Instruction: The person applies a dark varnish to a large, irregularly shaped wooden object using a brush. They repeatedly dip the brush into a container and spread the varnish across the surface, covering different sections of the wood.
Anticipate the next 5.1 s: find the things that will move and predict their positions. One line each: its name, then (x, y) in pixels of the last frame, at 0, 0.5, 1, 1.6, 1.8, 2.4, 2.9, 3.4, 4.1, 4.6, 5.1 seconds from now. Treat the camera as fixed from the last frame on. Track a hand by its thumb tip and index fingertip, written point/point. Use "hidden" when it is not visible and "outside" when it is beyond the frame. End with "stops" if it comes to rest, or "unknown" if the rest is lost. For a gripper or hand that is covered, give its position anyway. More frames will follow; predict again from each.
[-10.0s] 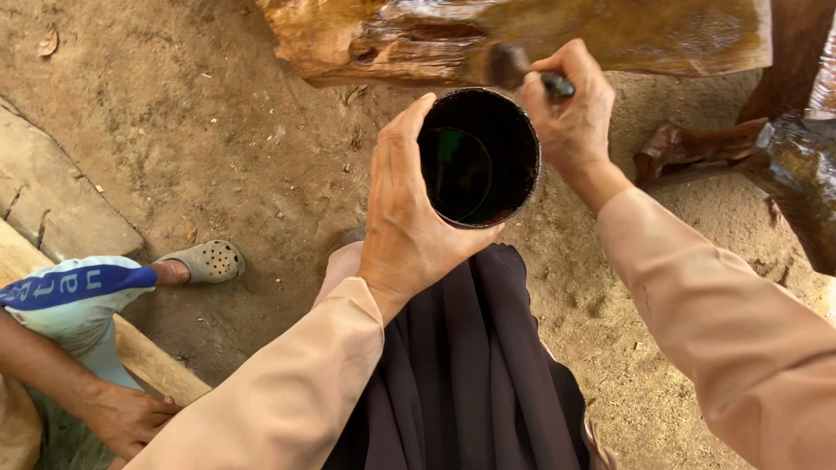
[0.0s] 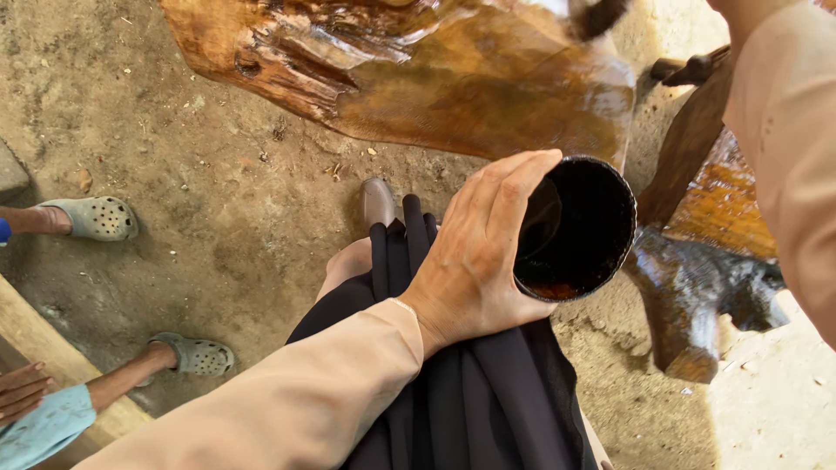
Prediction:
black varnish cup: (572, 228) (700, 202) (796, 272) outside (803, 425) outside outside outside outside outside outside
dark-handled paintbrush: hidden hidden (746, 63) (757, 135) (745, 150) outside outside outside outside outside outside
left hand: (560, 290)/(552, 152) (673, 272)/(693, 117) (754, 329)/(811, 189) (795, 417)/outside (746, 461)/outside outside outside outside outside outside outside

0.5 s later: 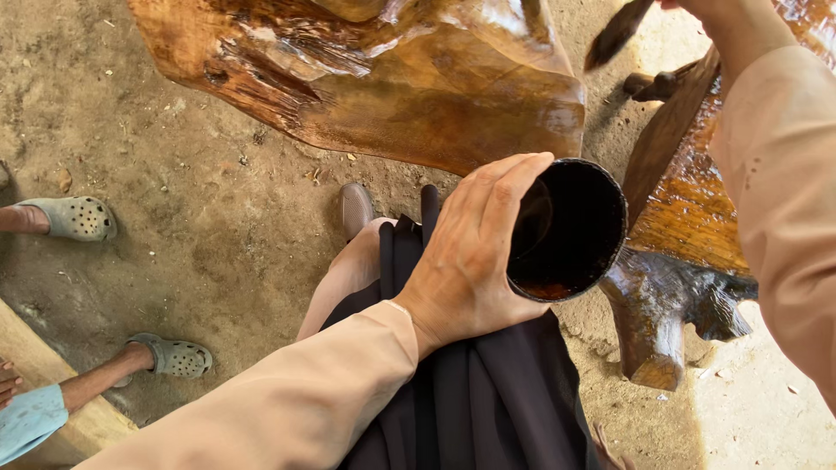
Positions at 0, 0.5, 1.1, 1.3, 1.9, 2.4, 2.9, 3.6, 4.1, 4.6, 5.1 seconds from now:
black varnish cup: (566, 230) (652, 294) (706, 391) (659, 434) outside outside outside outside outside outside outside
dark-handled paintbrush: hidden (668, 91) (676, 159) (666, 172) outside outside outside outside outside outside outside
left hand: (555, 291)/(545, 155) (627, 345)/(653, 221) (663, 427)/(723, 323) (620, 467)/(682, 374) outside outside outside outside outside outside outside

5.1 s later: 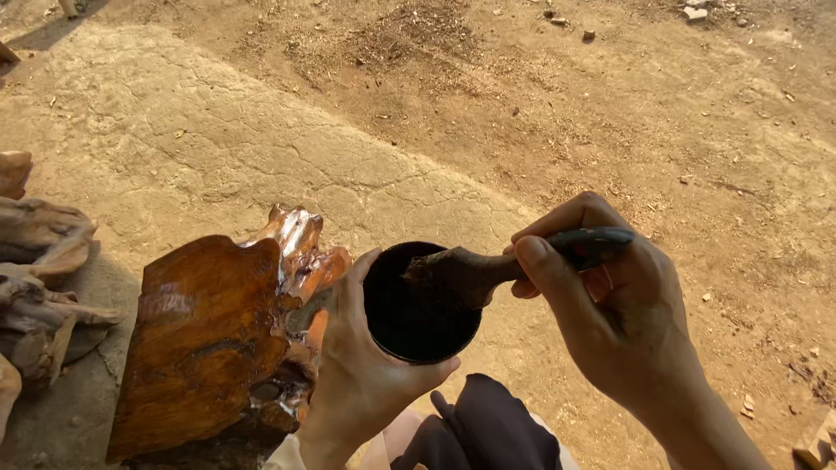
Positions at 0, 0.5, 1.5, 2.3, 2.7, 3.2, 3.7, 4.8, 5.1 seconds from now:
black varnish cup: (422, 303) (447, 26) outside outside outside outside outside outside outside
dark-handled paintbrush: (509, 266) outside outside outside outside outside outside outside outside
left hand: (459, 352)/(377, 243) (483, 45)/(399, 6) outside outside outside outside outside outside outside
right hand: (533, 241)/(528, 250) outside outside outside outside outside outside outside outside

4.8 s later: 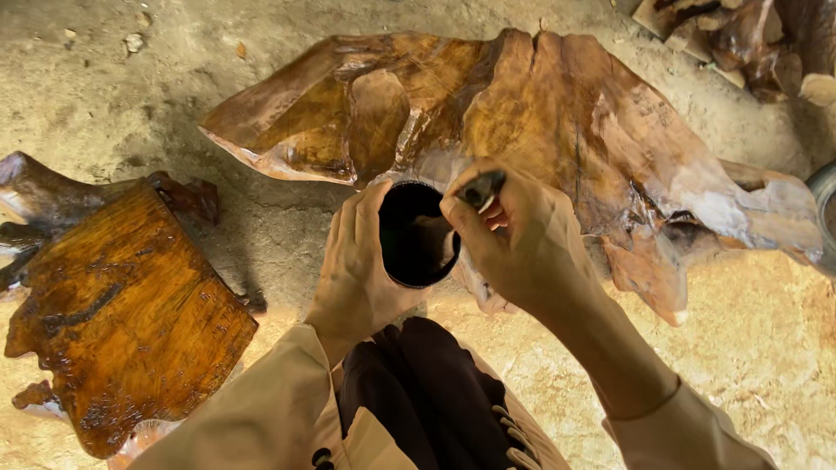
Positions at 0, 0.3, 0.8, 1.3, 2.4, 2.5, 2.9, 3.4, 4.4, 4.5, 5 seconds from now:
black varnish cup: (418, 234) (429, 190) (444, 131) (428, 157) (408, 161) (411, 164) (405, 165) (396, 176) (411, 185) stops
dark-handled paintbrush: (457, 213) (477, 166) (492, 111) (481, 142) (484, 161) (485, 162) (488, 166) (485, 184) (493, 190) (507, 185) (499, 202)
left hand: (433, 270)/(386, 179) (447, 222)/(399, 142) (463, 159)/(417, 88) (448, 174)/(400, 128) (432, 179)/(379, 137) (434, 182)/(382, 139) (427, 189)/(374, 142) (421, 201)/(366, 153) (435, 210)/(384, 158) stops
right hand: (464, 196)/(465, 202) (481, 152)/(483, 163) (498, 104)/(501, 110) (492, 133)/(493, 136) (474, 157)/(474, 154) (474, 146)/(477, 146) (479, 165)/(478, 162) (477, 180)/(480, 182) (490, 187)/(494, 187) (504, 184)/(510, 184) (502, 205)/(504, 204)

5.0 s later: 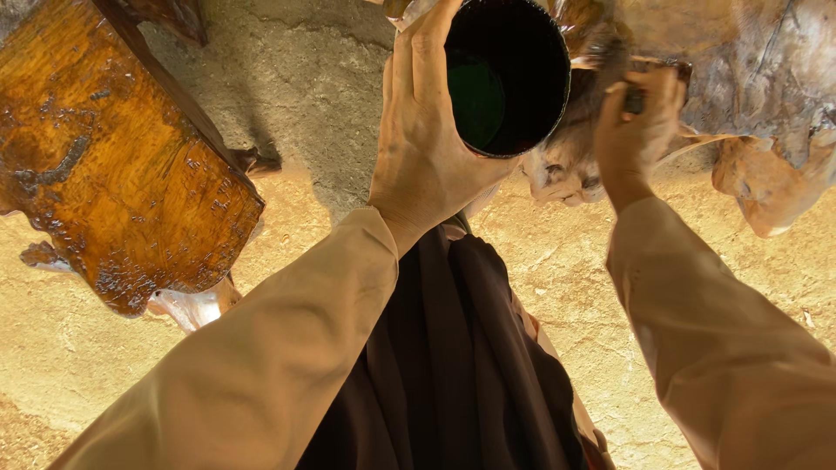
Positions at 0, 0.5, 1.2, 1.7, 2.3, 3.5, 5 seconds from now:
black varnish cup: (506, 77) (513, 78) (512, 66) outside outside outside (306, 68)
dark-handled paintbrush: (622, 78) (609, 122) (626, 10) outside hidden outside (461, 17)
left hand: (533, 135)/(456, 7) (524, 141)/(452, 22) (515, 133)/(436, 22) (565, 51)/outside (569, 17)/outside (554, 31)/outside (363, 128)/(221, 7)
right hand: (626, 85)/(631, 84) (607, 99)/(604, 107) (624, 9)/(630, 12) outside outside outside (452, 17)/(457, 7)

